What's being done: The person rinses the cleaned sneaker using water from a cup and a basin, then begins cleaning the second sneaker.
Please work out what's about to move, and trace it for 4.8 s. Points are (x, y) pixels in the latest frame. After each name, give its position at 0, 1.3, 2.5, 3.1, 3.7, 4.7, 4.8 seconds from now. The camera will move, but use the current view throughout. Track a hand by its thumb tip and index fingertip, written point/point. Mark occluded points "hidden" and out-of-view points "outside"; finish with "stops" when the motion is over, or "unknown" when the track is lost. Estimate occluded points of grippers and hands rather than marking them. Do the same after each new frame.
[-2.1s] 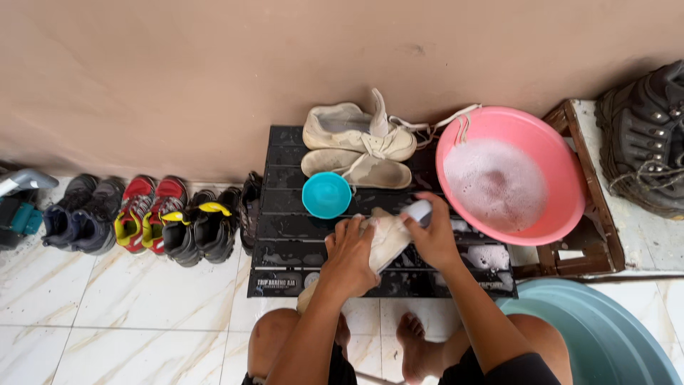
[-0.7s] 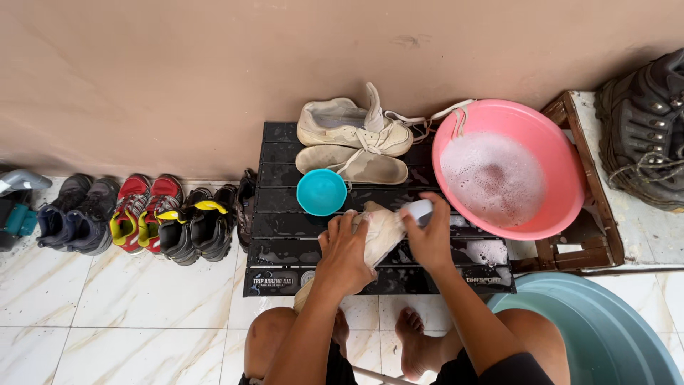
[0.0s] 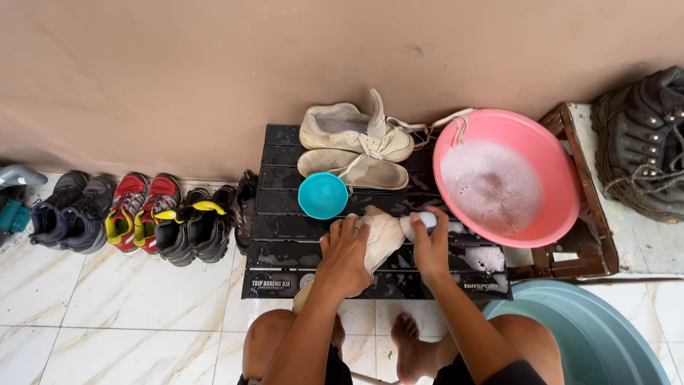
dirty cream sneaker: (370, 250) (368, 250) (355, 254) (361, 257) (362, 255) (360, 252) (366, 252)
small white scrub brush: (420, 222) (407, 228) (380, 249) (385, 249) (393, 233) (382, 250) (411, 213)
right hand: (415, 217)/(428, 210) (393, 234)/(409, 211) (365, 268)/(368, 237) (372, 265)/(377, 236) (376, 244)/(387, 218) (365, 268)/(370, 238) (396, 218)/(413, 193)

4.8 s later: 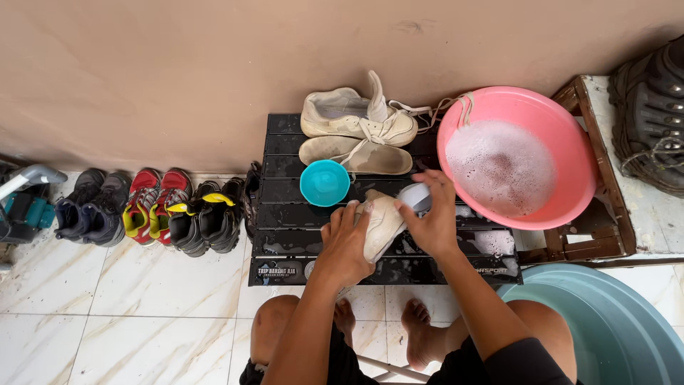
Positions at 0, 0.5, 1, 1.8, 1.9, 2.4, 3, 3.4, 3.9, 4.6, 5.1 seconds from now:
dirty cream sneaker: (369, 238) (364, 244) (359, 246) stops
small white scrub brush: (414, 198) (408, 210) (393, 219) (385, 245) (410, 208) (408, 215) (383, 243) (404, 221) (398, 227) (367, 261) (373, 251)
left hand: (372, 269)/(368, 208) (366, 280)/(370, 217) (367, 282)/(368, 226) (368, 285)/(366, 224) (369, 284)/(368, 222) (368, 282)/(364, 226) (362, 284)/(361, 225) (365, 288)/(361, 225) (358, 234)/(361, 213) (358, 233)/(356, 211) (354, 235)/(356, 209)
right hand: (398, 203)/(415, 177) (392, 216)/(405, 191) (381, 232)/(384, 197) (368, 263)/(376, 243) (389, 214)/(406, 201) (393, 219)/(400, 212) (366, 255)/(375, 244) (388, 228)/(398, 221) (382, 233)/(395, 222) (354, 279)/(364, 266) (361, 259)/(364, 233)

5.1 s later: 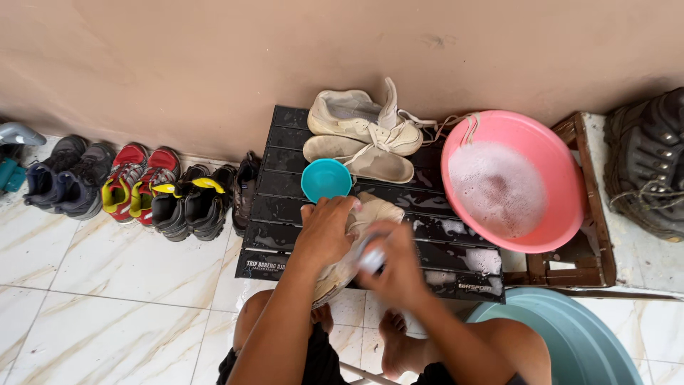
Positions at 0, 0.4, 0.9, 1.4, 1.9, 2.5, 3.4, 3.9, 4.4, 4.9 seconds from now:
small white scrub brush: (371, 257) (375, 252) (378, 247) (401, 221) (391, 235) (391, 230) (366, 264) (375, 252) (390, 235) (393, 232)
right hand: (358, 264)/(364, 238) (359, 262)/(376, 247) (362, 253)/(376, 245) (384, 225)/(397, 221) (374, 239)/(383, 231) (373, 234)/(382, 226) (345, 277)/(353, 263) (359, 264)/(362, 251) (377, 238)/(379, 233) (378, 237)/(382, 227)

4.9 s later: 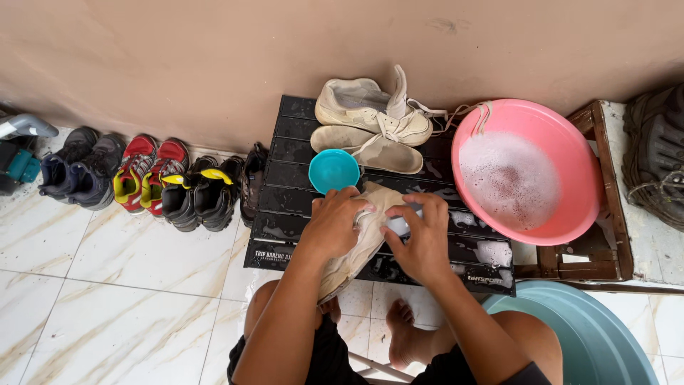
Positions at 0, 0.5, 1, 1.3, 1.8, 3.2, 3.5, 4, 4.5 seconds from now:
small white scrub brush: (401, 222) (399, 225) (393, 234) (400, 225) (389, 241) (414, 210) (437, 206) (399, 219) (384, 240)
right hand: (386, 228)/(390, 218) (386, 231)/(389, 220) (379, 239)/(382, 228) (386, 230)/(389, 220) (372, 251)/(375, 236) (402, 215)/(405, 200) (422, 204)/(436, 190) (382, 223)/(389, 211) (368, 249)/(373, 230)

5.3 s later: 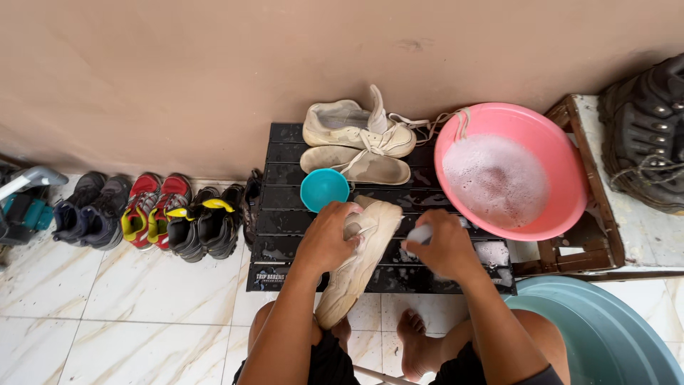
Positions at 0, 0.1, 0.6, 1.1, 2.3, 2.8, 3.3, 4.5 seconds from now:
dirty cream sneaker: (358, 260) (360, 261) (372, 248) (409, 240) (372, 272) (365, 272) (368, 267) (367, 265)
small white scrub brush: (418, 237) (416, 244) (424, 228) (440, 207) (394, 229) (393, 231) (421, 205) (390, 219)
left hand: (358, 242)/(361, 213) (358, 234)/(355, 211) (360, 218)/(356, 205) (390, 261)/(378, 244) (374, 263)/(366, 231) (357, 267)/(361, 234) (356, 269)/(362, 233) (380, 320)/(402, 273)
right hand: (408, 248)/(419, 232) (406, 257)/(416, 244) (412, 234)/(423, 223) (429, 205)/(443, 195) (378, 240)/(393, 205) (376, 240)/(388, 213) (403, 208)/(428, 185) (374, 237)/(381, 206)

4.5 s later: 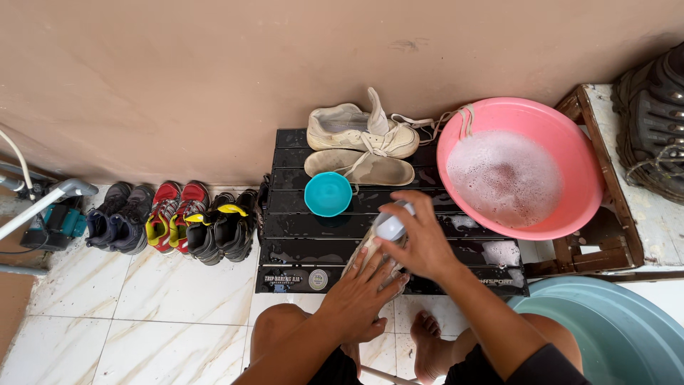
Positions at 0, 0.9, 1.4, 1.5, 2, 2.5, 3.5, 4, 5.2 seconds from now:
dirty cream sneaker: (372, 267) (364, 268) (355, 270) (354, 269) (358, 265) (364, 264) (359, 271) (363, 263) (363, 261)
small white scrub brush: (392, 222) (393, 218) (379, 229) (378, 234) (381, 227) (401, 197) (382, 232) (406, 199) (409, 201)
left hand: (385, 323)/(407, 276) (363, 313)/(399, 280) (354, 322)/(392, 282) (356, 322)/(391, 284) (359, 315)/(390, 275) (361, 315)/(392, 277) (364, 317)/(390, 283) (368, 315)/(395, 280) (362, 312)/(393, 281)
right hand: (376, 241)/(382, 209) (378, 232)/(381, 207) (367, 244)/(369, 213) (364, 253)/(365, 219) (369, 240)/(374, 206) (387, 202)/(395, 177) (368, 244)/(373, 224) (391, 203)/(397, 187) (392, 205)/(400, 189)

